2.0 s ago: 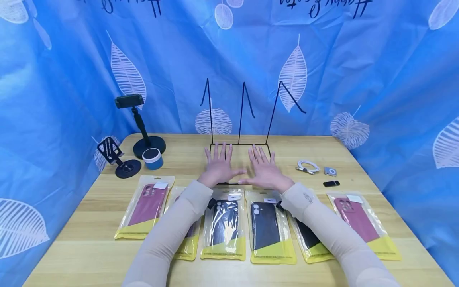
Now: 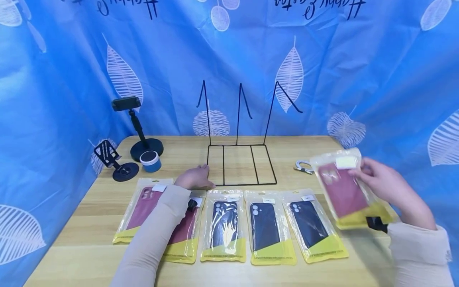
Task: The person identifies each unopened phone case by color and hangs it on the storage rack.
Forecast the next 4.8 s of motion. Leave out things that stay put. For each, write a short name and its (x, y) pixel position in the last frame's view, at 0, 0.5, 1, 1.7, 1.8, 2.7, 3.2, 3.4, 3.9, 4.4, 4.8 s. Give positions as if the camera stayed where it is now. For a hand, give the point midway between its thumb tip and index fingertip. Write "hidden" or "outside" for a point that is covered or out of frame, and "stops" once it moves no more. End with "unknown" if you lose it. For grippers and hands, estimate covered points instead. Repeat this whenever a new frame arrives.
pink phone case in yellow pouch: (346, 190) (305, 141) (296, 133) (281, 117) (280, 115) (275, 109) stops
black phone case in yellow pouch: (312, 225) (312, 225) (312, 225) (312, 225) (312, 225) (312, 225) (312, 225) (312, 225) (311, 224) (310, 221) (308, 211)
right hand: (355, 173) (319, 133) (308, 125) (294, 108) (292, 107) (292, 100) (298, 158) (300, 188) (306, 195) (309, 189) (311, 176)

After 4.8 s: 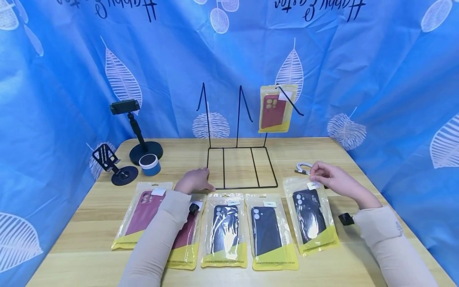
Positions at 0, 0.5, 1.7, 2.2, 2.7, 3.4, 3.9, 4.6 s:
black phone case in yellow pouch: (311, 215) (303, 193) (288, 135) (280, 121) (278, 117) (277, 114) stops
right hand: (312, 179) (314, 164) (307, 108) (297, 95) (294, 90) (298, 86) (296, 136) (270, 199)

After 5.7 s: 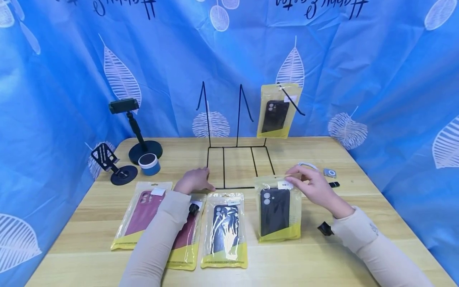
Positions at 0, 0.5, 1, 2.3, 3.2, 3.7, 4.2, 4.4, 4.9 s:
black phone case in yellow pouch: (278, 209) (281, 180) (295, 148) (278, 119) stops
right hand: (287, 179) (297, 162) (318, 121) (296, 95) (311, 100) (283, 172) (268, 178) stops

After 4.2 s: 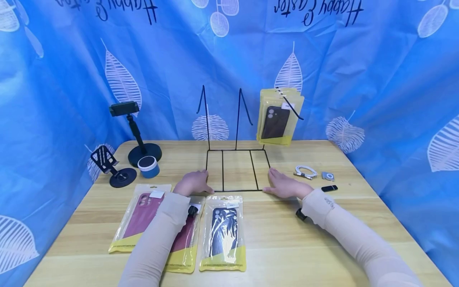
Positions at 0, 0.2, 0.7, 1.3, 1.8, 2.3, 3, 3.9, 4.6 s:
black phone case in yellow pouch: (223, 234) (223, 234) (223, 234) (223, 234) (228, 235) (230, 217) (249, 162) (246, 136) (242, 121)
left hand: (210, 184) (210, 184) (211, 183) (218, 206) (212, 206) (225, 182) (238, 137) (239, 111) (236, 96)

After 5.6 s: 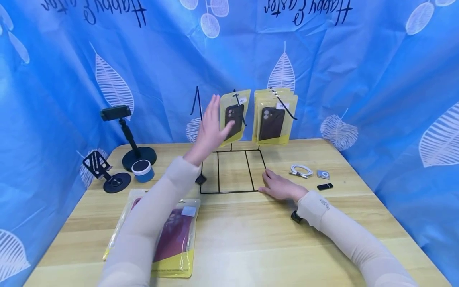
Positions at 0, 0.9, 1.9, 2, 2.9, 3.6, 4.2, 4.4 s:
pink phone case in yellow pouch: (176, 235) (176, 235) (187, 236) (191, 233) (236, 177) (248, 153) (241, 138) (240, 132)
left hand: (226, 107) (171, 205) (187, 198) (190, 196) (222, 153) (236, 124) (231, 112) (229, 107)

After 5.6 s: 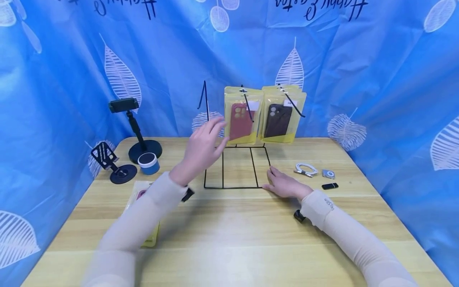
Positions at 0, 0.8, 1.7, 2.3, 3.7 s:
pink phone case in yellow pouch: (141, 203) (141, 203) (145, 220) (203, 197) (249, 136)
left hand: (224, 129) (147, 188) (148, 189) (193, 171) (244, 111)

